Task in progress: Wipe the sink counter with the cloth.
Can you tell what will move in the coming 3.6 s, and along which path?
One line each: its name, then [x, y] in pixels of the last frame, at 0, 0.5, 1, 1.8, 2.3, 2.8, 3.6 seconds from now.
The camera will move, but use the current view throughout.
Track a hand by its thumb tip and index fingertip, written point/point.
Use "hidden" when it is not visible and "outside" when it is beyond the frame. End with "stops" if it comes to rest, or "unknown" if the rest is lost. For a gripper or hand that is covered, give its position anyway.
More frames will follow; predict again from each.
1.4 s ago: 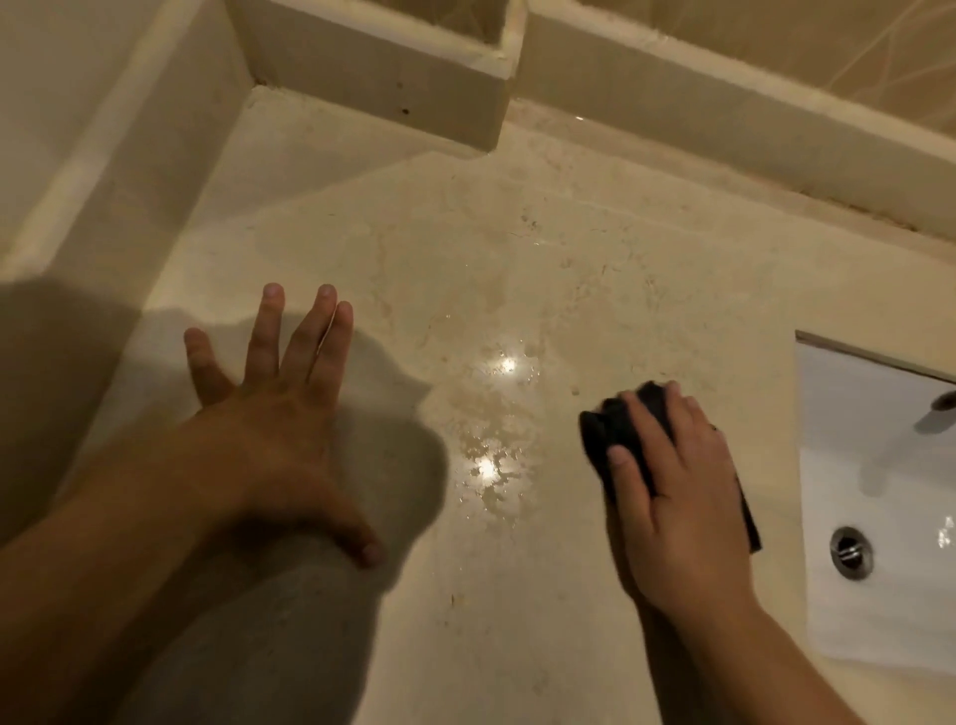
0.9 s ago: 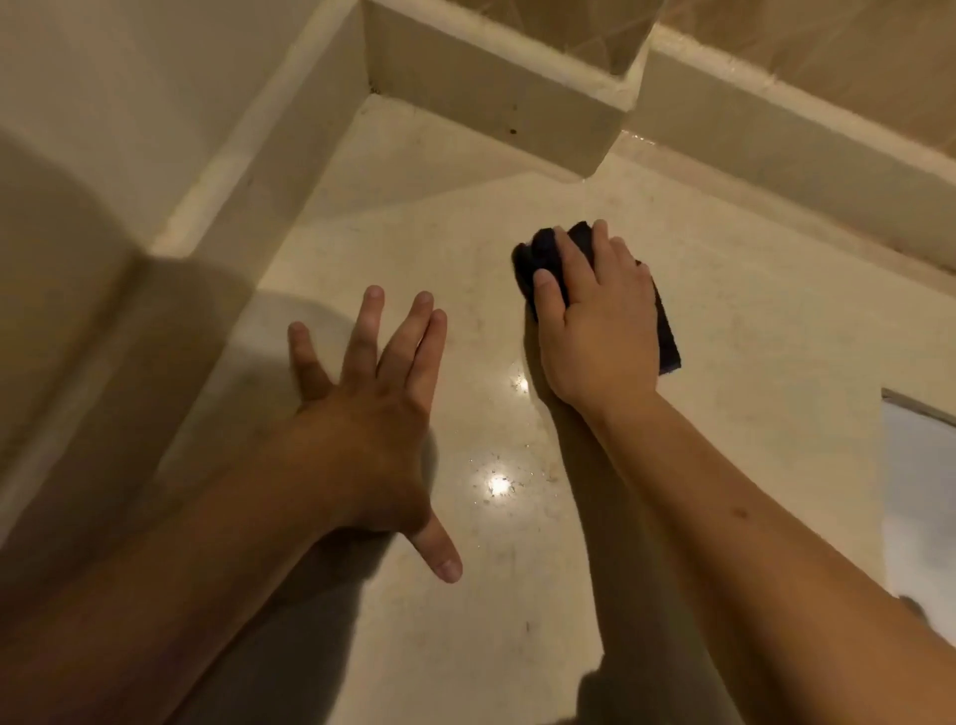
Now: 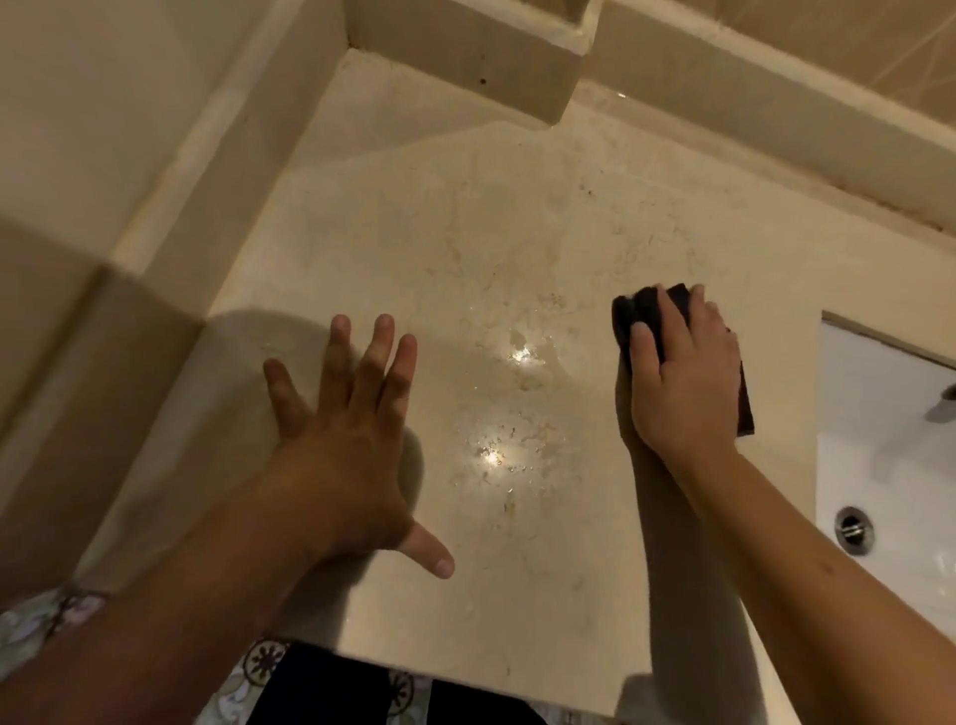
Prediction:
black cloth: [672, 341] [473, 432] [674, 510] [503, 518] [736, 572] [561, 586] [673, 562]
left hand: [467, 575]/[400, 331] [440, 595]/[394, 335] [523, 704]/[414, 426] [487, 707]/[403, 430] [511, 710]/[418, 438] [543, 673]/[475, 462] outside/[467, 459]
right hand: [647, 327]/[662, 297] [420, 440]/[431, 380] [640, 517]/[629, 457] [438, 531]/[446, 462] [707, 568]/[710, 520] [517, 584]/[526, 533] [648, 545]/[648, 492]

